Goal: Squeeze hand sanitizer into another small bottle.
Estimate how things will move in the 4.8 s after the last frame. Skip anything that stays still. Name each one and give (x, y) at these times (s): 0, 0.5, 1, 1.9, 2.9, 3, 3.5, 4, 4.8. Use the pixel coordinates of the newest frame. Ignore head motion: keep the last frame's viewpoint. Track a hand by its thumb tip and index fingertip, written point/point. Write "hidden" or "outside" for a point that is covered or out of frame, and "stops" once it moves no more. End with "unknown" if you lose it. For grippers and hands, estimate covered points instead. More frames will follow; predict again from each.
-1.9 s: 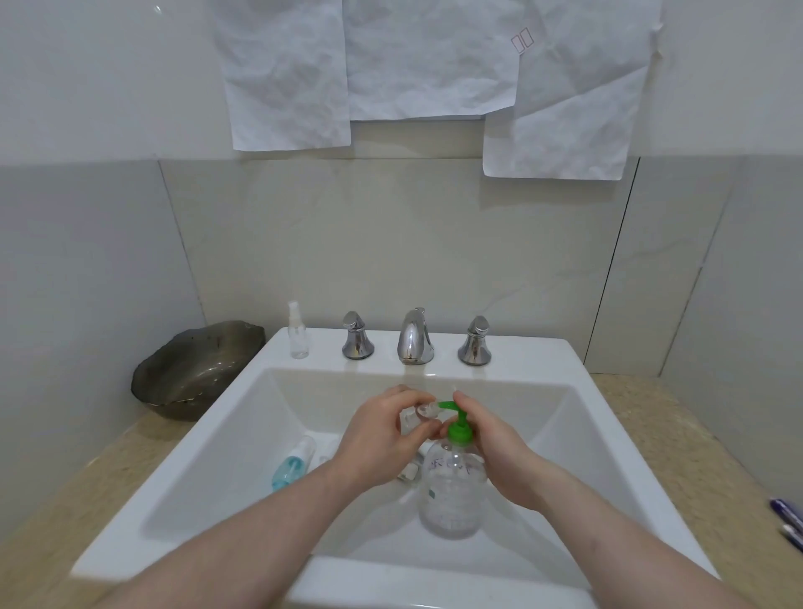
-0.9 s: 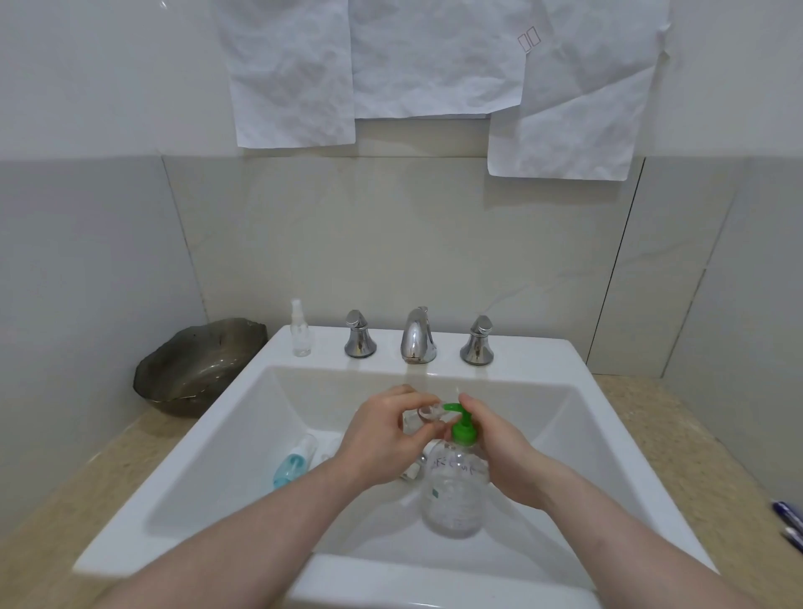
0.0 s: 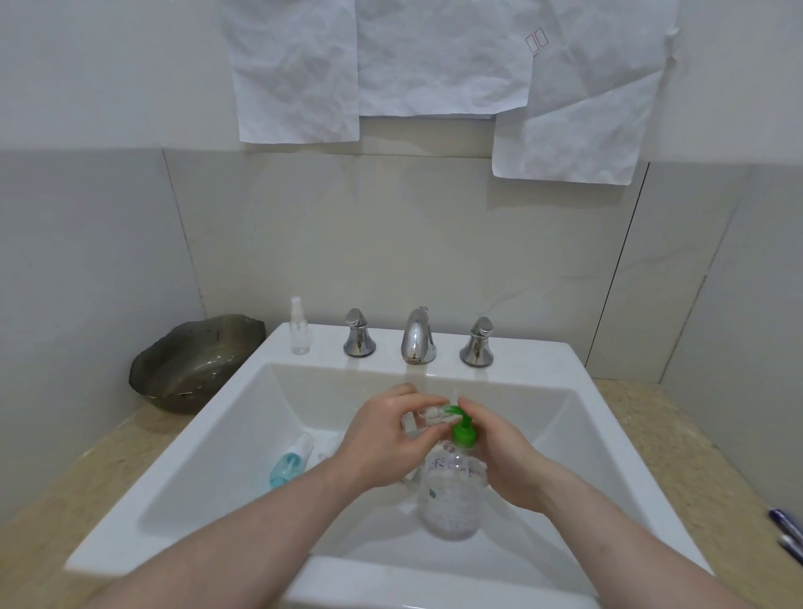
clear sanitizer bottle with green pump: (453, 485) (453, 484) (454, 485) (455, 487) (453, 487) (452, 485) (450, 485) (447, 477) (495, 450)
small slim clear bottle: (424, 419) (424, 420) (424, 420) (424, 417) (424, 418) (423, 417) (422, 416) (412, 411) (389, 391)
left hand: (454, 419)/(450, 399) (454, 417)/(449, 400) (452, 419)/(448, 398) (452, 418)/(447, 398) (451, 418)/(447, 399) (449, 417)/(446, 399) (451, 416)/(444, 402) (433, 409)/(430, 400) (406, 386)/(401, 389)
right hand: (456, 401)/(427, 419) (459, 401)/(430, 421) (456, 401)/(432, 420) (457, 404)/(449, 436) (456, 400)/(429, 422) (453, 399)/(427, 421) (454, 399)/(428, 420) (437, 419)/(426, 422) (487, 414)/(497, 400)

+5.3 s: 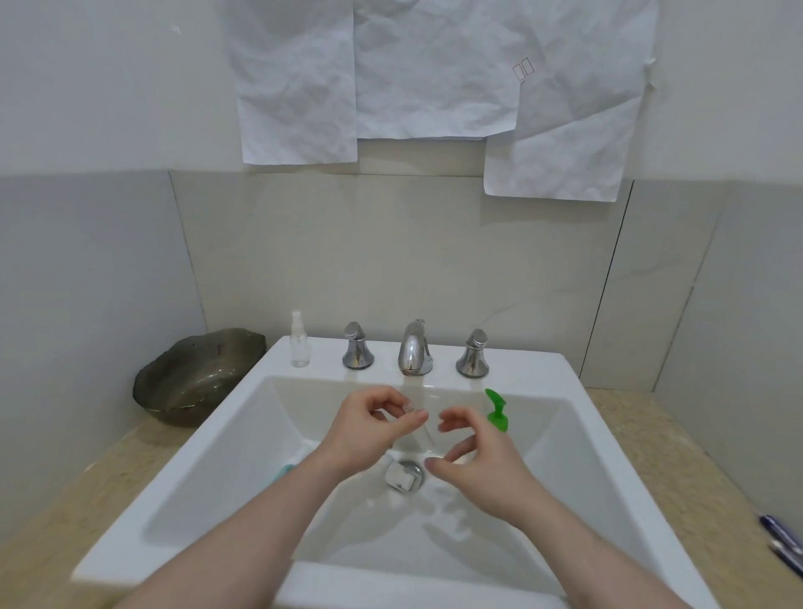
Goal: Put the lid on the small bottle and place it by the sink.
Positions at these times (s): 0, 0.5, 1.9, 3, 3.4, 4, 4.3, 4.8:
small slim clear bottle: (404, 413) (447, 471) (444, 483) (440, 490) (435, 498) (433, 497) (436, 491) (439, 489)
slim white spray cap: hidden hidden (371, 432) (407, 466) (407, 477) (406, 473) (409, 469) (414, 469)
left hand: (425, 412)/(411, 415) (377, 400)/(378, 408) (373, 446)/(373, 425) (418, 461)/(410, 468) (417, 461)/(381, 507) (416, 488)/(419, 474) (414, 456)/(399, 459) (409, 452)/(406, 456)
right hand: (424, 461)/(437, 421) (435, 484)/(439, 476) (435, 504)/(438, 494) (426, 504)/(429, 494) (418, 517)/(424, 493) (415, 515)/(424, 499) (417, 509)/(428, 496) (421, 504)/(429, 493)

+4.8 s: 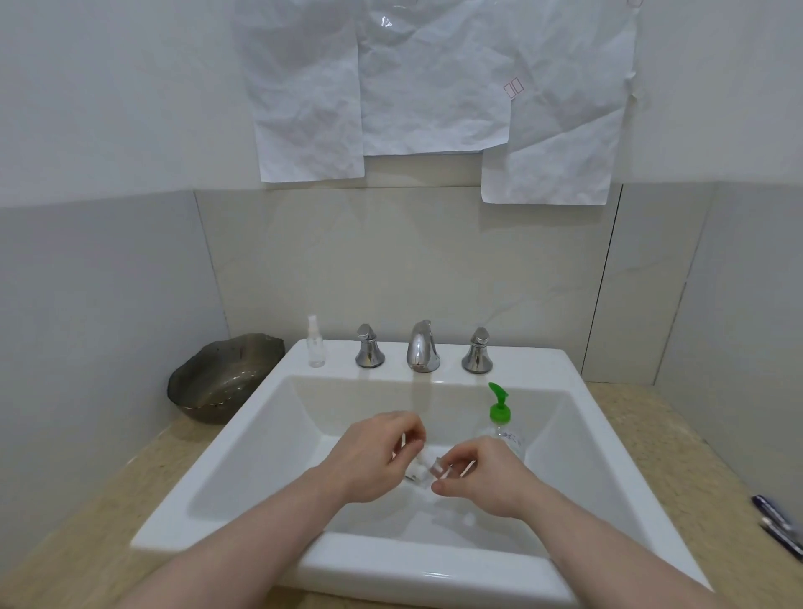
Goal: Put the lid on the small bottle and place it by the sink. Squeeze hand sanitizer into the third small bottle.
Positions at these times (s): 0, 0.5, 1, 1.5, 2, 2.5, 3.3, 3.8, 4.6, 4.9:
small slim clear bottle: (447, 473) (446, 470) (514, 383) (521, 362) stops
slim white spray cap: (423, 455) (424, 451) (518, 354) (525, 342) (523, 340) stops
small wide clear bottle: hidden hidden hidden hidden hidden hidden (379, 477) (414, 450) (427, 460) (431, 461)
white pump cap with clear cover: (415, 472) (415, 472) (415, 472) (415, 472) (415, 472) (415, 472) (401, 488) (412, 414) (400, 437) (400, 438)
left hand: (418, 439)/(416, 443) (421, 439)/(418, 442) (381, 446)/(395, 424) (367, 457)/(382, 439) (366, 458)/(380, 441) (366, 464)/(379, 444) (387, 483)/(407, 467) (423, 432)/(415, 415) (408, 426)/(411, 432) (405, 425)/(403, 423)
right hand: (430, 486)/(437, 477) (431, 477)/(434, 477) (504, 380)/(511, 376) (513, 360)/(517, 356) (511, 366)/(523, 352) (460, 430)/(460, 412) (457, 486)/(452, 472) (445, 484)/(447, 458) (445, 494)/(442, 471) (448, 490)/(446, 469)

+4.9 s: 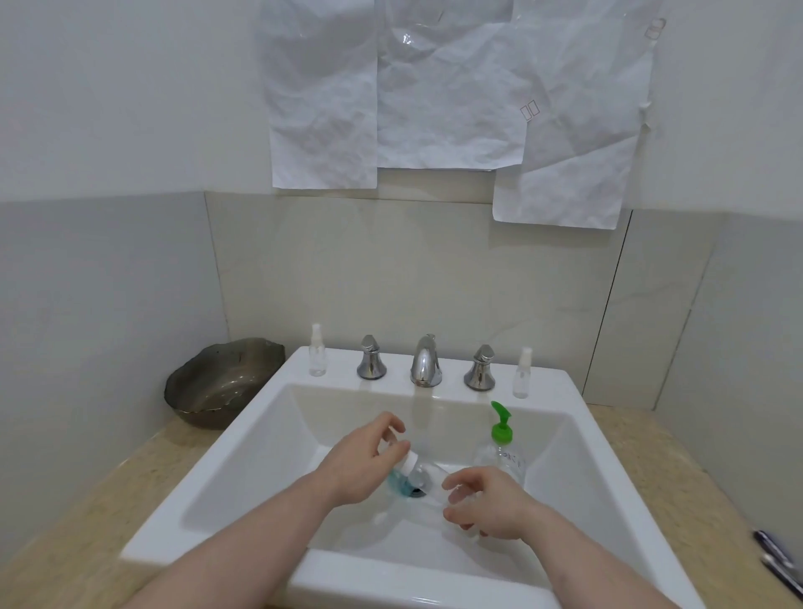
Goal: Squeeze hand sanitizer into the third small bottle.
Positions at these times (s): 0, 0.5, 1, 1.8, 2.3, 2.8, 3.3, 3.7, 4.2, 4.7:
small wide clear bottle: (430, 478) (432, 478) (431, 476) (424, 475) (432, 474) (447, 481) (441, 481) (445, 467) (455, 444) (419, 438)
white pump cap with clear cover: (400, 455) (404, 450) (404, 449) (391, 452) (394, 446) (360, 459) hidden hidden hidden hidden
left hand: (406, 441)/(404, 439) (400, 445)/(407, 430) (393, 443)/(408, 430) (384, 422)/(353, 454) (398, 439)/(401, 438) (361, 460)/(349, 454) (361, 488)/(350, 472) (362, 473)/(358, 464) (457, 454)/(453, 433) (432, 438)/(415, 430)
right hand: (447, 511)/(445, 488) (447, 505)/(448, 485) (447, 503)/(448, 483) (442, 499)/(440, 476) (448, 497)/(447, 473) (446, 493)/(450, 478) (431, 503)/(434, 485) (442, 508)/(441, 481) (439, 493)/(450, 475) (470, 444)/(469, 433)

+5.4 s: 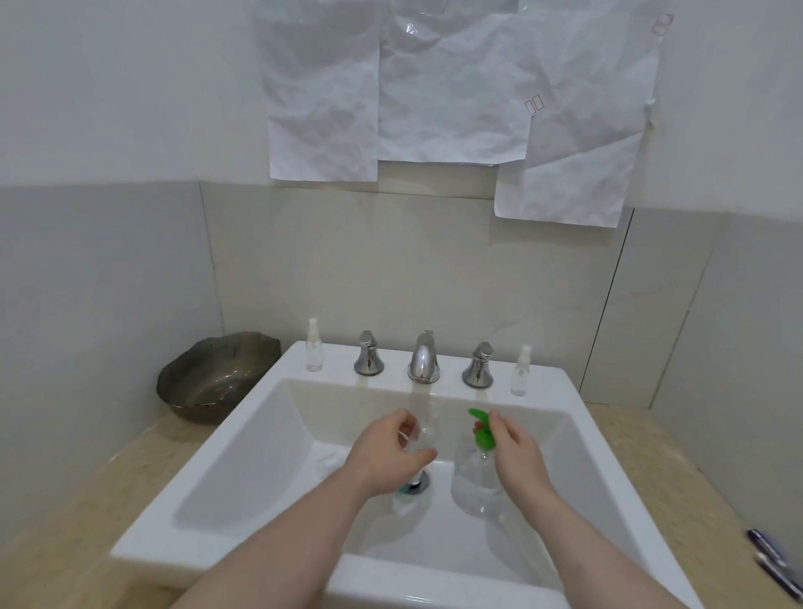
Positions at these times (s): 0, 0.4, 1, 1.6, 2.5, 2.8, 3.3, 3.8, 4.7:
clear sanitizer bottle with green pump: (481, 471) (470, 488) stops
left hand: (432, 449)/(418, 435) (439, 450)/(430, 430) (444, 451)/(436, 423) (450, 452)/(443, 422) (450, 451)/(443, 420) (450, 450)/(441, 420) (450, 450)/(441, 420) (449, 450)/(440, 420) (457, 450)/(443, 421)
right hand: (495, 412)/(475, 424) (476, 417)/(460, 438) (474, 417)/(453, 433) (471, 425)/(454, 441) (471, 421)/(453, 443) stops

